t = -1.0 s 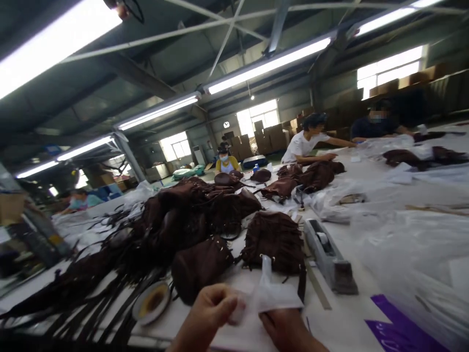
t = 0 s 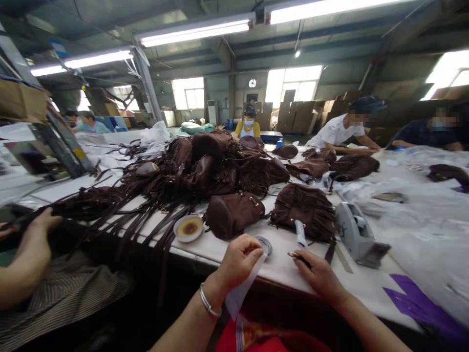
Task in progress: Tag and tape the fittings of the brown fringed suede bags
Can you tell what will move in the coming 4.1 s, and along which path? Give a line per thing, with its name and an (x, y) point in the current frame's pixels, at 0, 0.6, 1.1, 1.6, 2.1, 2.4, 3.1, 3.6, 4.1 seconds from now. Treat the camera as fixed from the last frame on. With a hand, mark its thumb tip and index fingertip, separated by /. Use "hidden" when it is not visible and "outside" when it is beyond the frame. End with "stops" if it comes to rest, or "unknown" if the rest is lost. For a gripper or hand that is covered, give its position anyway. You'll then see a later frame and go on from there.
translucent plastic sleeve: (244, 281) (280, 280) (289, 277) (289, 281) (291, 262) (292, 276) (288, 281) (292, 280) (286, 279)
brown strap with metal clasp: (302, 260) (316, 261) (315, 257) (315, 255) (311, 256) (307, 257) (309, 261) (312, 258) (312, 258)
left hand: (261, 249)/(263, 252) (292, 258)/(291, 262) (300, 257)/(299, 258) (300, 255)/(299, 258) (301, 257)/(301, 259) (303, 260)/(303, 260) (301, 261)/(301, 269) (301, 261)/(300, 273) (296, 258)/(296, 267)
right hand: (296, 259)/(292, 256) (313, 262)/(304, 261) (315, 257)/(308, 259) (316, 255)/(308, 257) (311, 256)/(309, 262) (310, 259)/(310, 264) (315, 265)/(318, 270) (317, 261)/(322, 270) (319, 262)/(321, 269)

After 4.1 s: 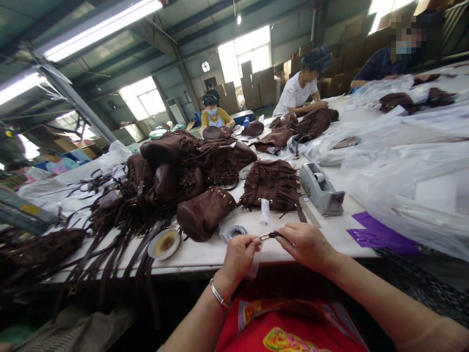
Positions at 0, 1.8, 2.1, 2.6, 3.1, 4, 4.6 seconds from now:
translucent plastic sleeve: (254, 264) hidden (271, 262) (259, 267) (259, 267) (257, 259) (257, 255)
right hand: (278, 236)/(283, 241) (278, 242)/(283, 247) (278, 239)/(281, 242) (280, 234)/(278, 233) (276, 239)/(280, 243) (282, 241)/(281, 238) (282, 241)/(280, 238)

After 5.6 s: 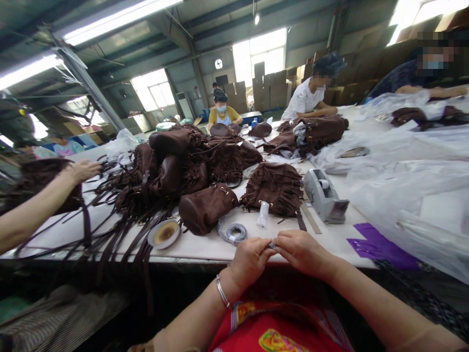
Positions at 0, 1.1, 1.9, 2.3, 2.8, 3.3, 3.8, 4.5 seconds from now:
translucent plastic sleeve: (272, 246) (253, 272) (278, 284) (279, 284) (279, 288) (282, 288) (287, 273) (290, 251)
brown strap with metal clasp: (274, 244) (279, 240) (296, 249) (299, 247) (299, 251) (291, 248) (296, 241) (292, 247)
left hand: (275, 250)/(277, 249) (275, 244)/(278, 251) (296, 248)/(295, 256) (301, 247)/(297, 254) (304, 264)/(298, 259) (293, 261)/(291, 273) (304, 250)/(300, 257) (290, 242)/(297, 258)
right hand: (277, 247)/(279, 252) (285, 239)/(281, 235) (300, 258)/(294, 262) (305, 259)/(298, 263) (302, 262)/(299, 264) (297, 254)/(295, 260) (305, 234)/(304, 237) (309, 210)/(306, 213)

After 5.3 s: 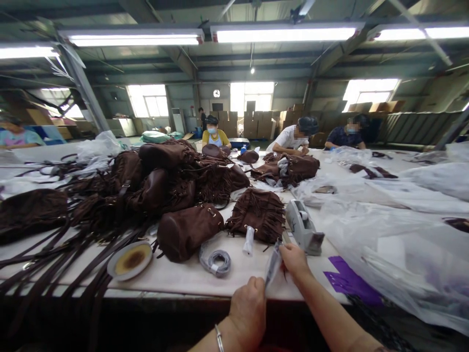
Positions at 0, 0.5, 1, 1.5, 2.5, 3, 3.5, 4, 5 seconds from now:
translucent plastic sleeve: (273, 266) (267, 264) (269, 270) (268, 266) (272, 263) (275, 267) (274, 270) (274, 271) (257, 277)
brown strap with metal clasp: (273, 266) (267, 264) (269, 270) (268, 266) (271, 264) (272, 268) (272, 271) (272, 273) (257, 277)
left hand: (257, 298)/(262, 294) (253, 281)/(254, 282) (262, 288)/(256, 270) (254, 272)/(256, 272) (262, 271)/(264, 273) (263, 276)/(265, 277) (266, 280)/(266, 281) (265, 279)/(266, 280) (253, 284)/(251, 287)
right hand: (280, 247)/(278, 253) (281, 248)/(271, 244) (278, 254)/(279, 261) (281, 257)/(280, 266) (285, 254)/(284, 259) (280, 252)/(284, 259) (280, 253)/(283, 260) (282, 266)/(272, 256) (270, 282)/(272, 291)

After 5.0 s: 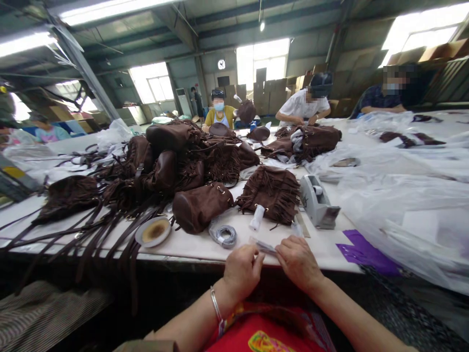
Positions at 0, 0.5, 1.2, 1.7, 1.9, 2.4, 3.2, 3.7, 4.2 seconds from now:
translucent plastic sleeve: (265, 246) (278, 252) (268, 243) (272, 247) (273, 249) (274, 239) (276, 234) (277, 233) (275, 239)
brown strap with metal clasp: (265, 246) (276, 250) (268, 243) (272, 247) (273, 249) (274, 243) (276, 234) (277, 233) (275, 239)
left hand: (261, 252)/(259, 255) (270, 248)/(265, 249) (268, 246)/(263, 248) (265, 244)/(266, 247) (273, 244)/(267, 248) (276, 237)/(265, 243) (274, 235)/(269, 231) (276, 241)/(270, 237) (270, 246)/(271, 247)
right hand: (278, 251)/(280, 258) (281, 250)/(276, 252) (275, 241)/(277, 243) unknown

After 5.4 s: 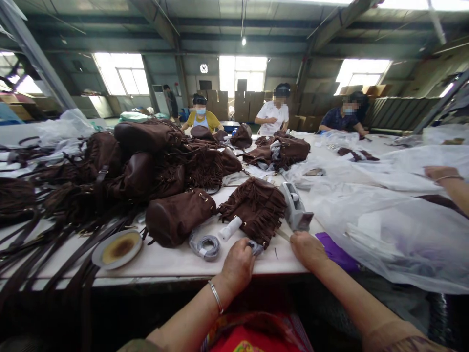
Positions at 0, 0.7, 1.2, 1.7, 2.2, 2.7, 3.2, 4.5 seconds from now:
tan flat strip: (284, 235) (284, 235) (284, 235) (284, 235) (284, 235) (284, 235) (282, 233) (285, 255)
right hand: (293, 240)/(293, 245) (290, 239)/(291, 245) (292, 238)/(293, 247) (292, 238)/(296, 246) (293, 239)/(294, 246) (292, 236)/(290, 241) (290, 234)/(286, 237) (294, 257)/(298, 265)

